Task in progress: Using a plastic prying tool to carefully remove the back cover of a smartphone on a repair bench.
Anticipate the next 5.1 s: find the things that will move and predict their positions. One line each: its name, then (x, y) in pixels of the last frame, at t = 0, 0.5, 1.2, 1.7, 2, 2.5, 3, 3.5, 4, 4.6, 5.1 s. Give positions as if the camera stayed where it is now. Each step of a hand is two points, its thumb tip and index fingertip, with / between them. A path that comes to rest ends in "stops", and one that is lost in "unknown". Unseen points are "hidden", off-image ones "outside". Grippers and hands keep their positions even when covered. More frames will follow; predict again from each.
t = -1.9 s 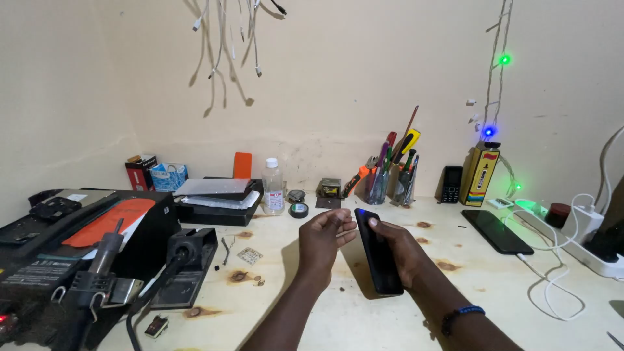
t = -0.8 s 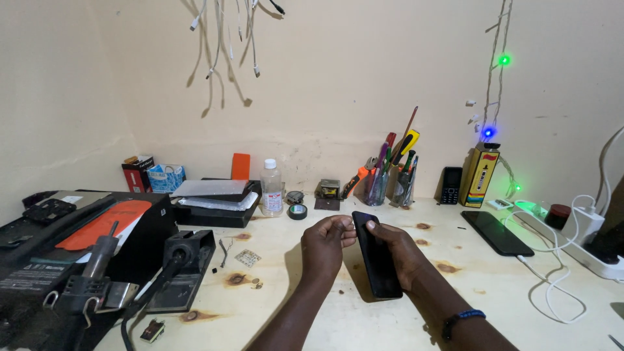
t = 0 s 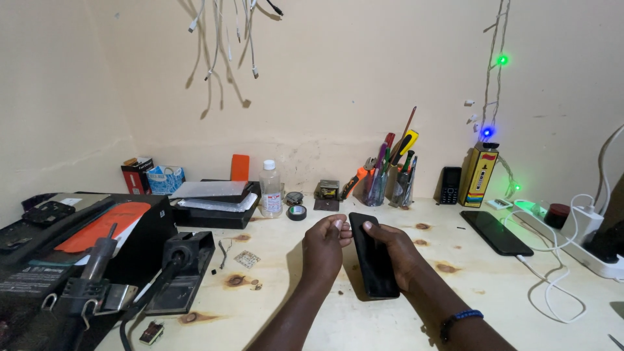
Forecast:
black smartphone: (373, 255) (374, 257) (375, 254) (376, 254) (374, 254) (374, 254) (365, 262) (372, 256) (386, 244) (373, 256) (370, 243)
SIM card tray: hidden hidden hidden hidden hidden hidden hidden (332, 229) (336, 233) (559, 320) (559, 323)
left hand: (337, 220)/(348, 219) (339, 221)/(348, 219) (306, 233)/(314, 234) (295, 234)/(292, 231) (293, 199)/(298, 200) (330, 212)/(340, 212) (338, 233)/(340, 242) (325, 235)/(326, 241) (328, 239)/(328, 244) (555, 309)/(552, 321) (364, 225)/(349, 235)
right hand: (364, 224)/(363, 234) (363, 224)/(360, 231) (368, 222)/(372, 234) (368, 221)/(367, 231) (366, 220)/(362, 229) (366, 222)/(365, 232) (350, 234)/(350, 234) (359, 229)/(358, 234) (383, 221)/(378, 231) (368, 226)/(367, 231) (364, 226)/(363, 211)

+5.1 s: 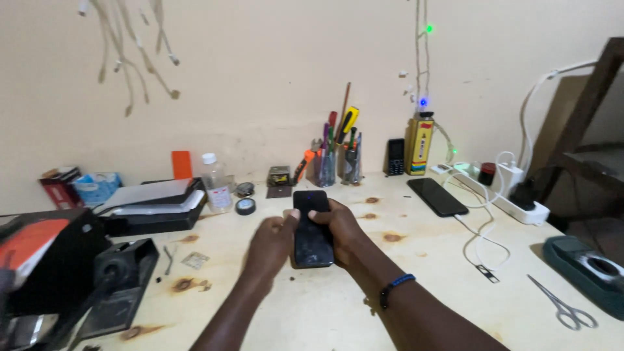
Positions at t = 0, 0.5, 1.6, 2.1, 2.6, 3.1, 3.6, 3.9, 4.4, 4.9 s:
black smartphone: (313, 229) (277, 221) (274, 225) (273, 224) (304, 202) (254, 226) (241, 224) stops
left hand: (301, 212)/(292, 223) (269, 210)/(279, 215) (268, 211)/(278, 221) (263, 212)/(275, 218) (276, 209)/(267, 223) (230, 194)/(235, 209) (226, 189)/(217, 196) (232, 191)/(215, 197) (235, 190)/(209, 200) (239, 190)/(209, 200)
right hand: (304, 213)/(306, 197) (287, 217)/(274, 205) (286, 219)/(276, 209) (285, 223)/(267, 213) (316, 202)/(323, 181) (273, 237)/(268, 215) (271, 235)/(262, 228) (274, 237)/(265, 229) (277, 234)/(266, 231) (278, 235)/(271, 234)

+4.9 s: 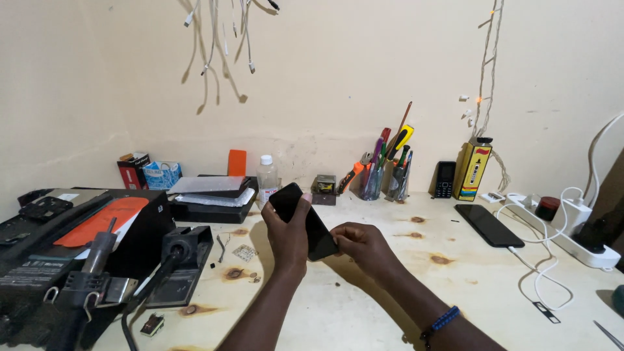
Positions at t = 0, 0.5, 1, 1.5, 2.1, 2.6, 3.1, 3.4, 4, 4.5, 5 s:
black smartphone: (307, 223) (305, 221) (310, 225) (325, 232) (338, 243) (336, 232) stops
left hand: (309, 191)/(275, 197) (308, 194)/(279, 196) (313, 197)/(288, 201) (329, 202)/(313, 208) (336, 200)/(333, 208) (335, 193)/(342, 208) stops
right hand: (335, 239)/(327, 237) (336, 237)/(327, 238) (334, 235)/(324, 226) (337, 220)/(327, 229) (391, 215)/(380, 215) (411, 165)/(413, 148) (415, 166)/(412, 139) (421, 162)/(408, 150) (416, 166)/(401, 160) (413, 160)/(405, 161) (416, 169)/(406, 164)

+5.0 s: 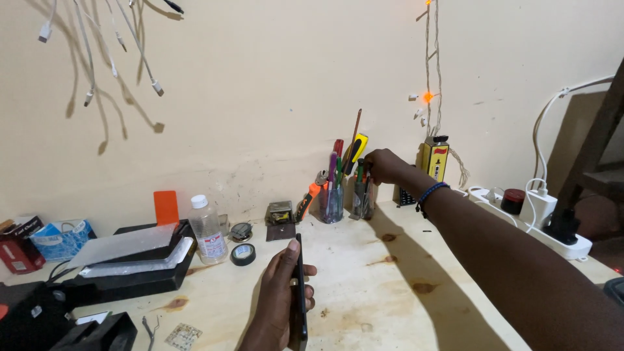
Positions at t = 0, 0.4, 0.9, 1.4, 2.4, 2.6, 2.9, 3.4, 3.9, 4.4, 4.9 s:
black smartphone: (300, 291) (300, 290) (300, 300) (296, 308) (293, 315) (307, 321) (324, 328) (324, 337) (321, 337) (325, 346) (311, 334)
orange plastic prying tool: (368, 174) (377, 142) (352, 265) (347, 288) (339, 299) (353, 286) (368, 266) (374, 255) (372, 256) (372, 260) (371, 264)
left hand: (294, 242)/(304, 258) (293, 239)/(303, 256) (299, 258)/(293, 259) (300, 272)/(273, 253) (296, 263)/(269, 257) (303, 264)/(292, 265) (326, 269)/(307, 267) (358, 289)/(318, 280) (352, 290)/(310, 279) (366, 304)/(313, 279) (347, 294)/(290, 272)
right hand: (378, 181)/(366, 176) (390, 134)/(386, 133) (349, 282)/(343, 260) (324, 297)/(340, 290) (319, 307)/(329, 305) (329, 294)/(340, 293) (345, 268)/(355, 268) (353, 261)/(366, 255) (351, 262)/(363, 257) (352, 264)/(366, 263) (351, 266)/(365, 263)

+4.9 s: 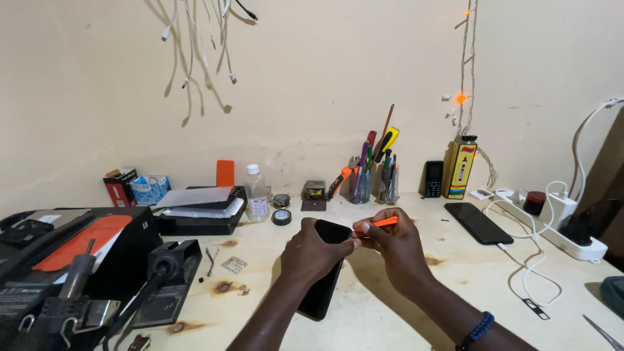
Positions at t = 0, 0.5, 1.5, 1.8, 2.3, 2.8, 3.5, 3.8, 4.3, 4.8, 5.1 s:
black smartphone: (326, 270) (329, 274) (322, 284) (323, 284) (337, 291) (319, 266) (319, 242) (319, 254) (316, 266) (317, 272) (317, 273)
orange plastic prying tool: (379, 223) (378, 229) (372, 242) (372, 243) (375, 241) (376, 226) (374, 223) (374, 223) (369, 232) stops
left hand: (357, 242)/(315, 225) (356, 243)/(317, 231) (361, 264)/(312, 249) (363, 265)/(314, 248) (381, 276)/(341, 256) (357, 248)/(321, 226) (348, 240)/(316, 204) (350, 241)/(319, 209) (352, 243)/(313, 225) (355, 244)/(309, 229) (356, 249)/(311, 233)
right hand: (363, 222)/(375, 222) (358, 231)/(370, 230) (352, 247)/(363, 240) (354, 248)/(364, 240) (362, 242)/(370, 239) (357, 230)/(371, 223) (357, 229)/(368, 217) (356, 230)/(367, 218) (351, 239)/(363, 230) stops

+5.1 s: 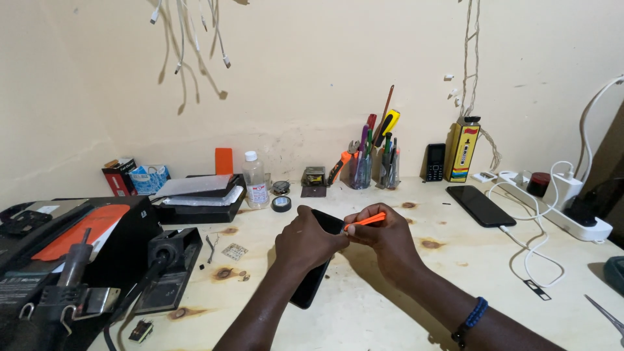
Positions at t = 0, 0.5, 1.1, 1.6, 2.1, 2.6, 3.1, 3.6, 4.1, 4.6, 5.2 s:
black smartphone: (316, 259) (314, 263) (315, 266) (317, 273) (310, 269) stops
orange plastic prying tool: (368, 220) (370, 218) (365, 226) (363, 229) (362, 228) (361, 230) (355, 235) (357, 230) (357, 228) (355, 227) (350, 226)
left hand: (354, 235)/(309, 220) (350, 238)/(306, 225) (352, 242)/(309, 230) (352, 250)/(316, 241) (345, 247)/(305, 236) (342, 250)/(303, 237) (341, 261)/(304, 238) (340, 262)/(304, 239) (342, 263)/(306, 239) (344, 258)/(307, 239) (336, 265)/(310, 241)
right hand: (349, 228)/(360, 220) (348, 223)/(361, 217) (345, 233)/(354, 226) (342, 235)/(349, 231) (344, 233)/(348, 228) (340, 236)/(344, 233) (335, 245)/(340, 238) (338, 241)/(341, 234) (338, 239)/(341, 234) (340, 240)/(340, 233) (333, 242)/(333, 233)

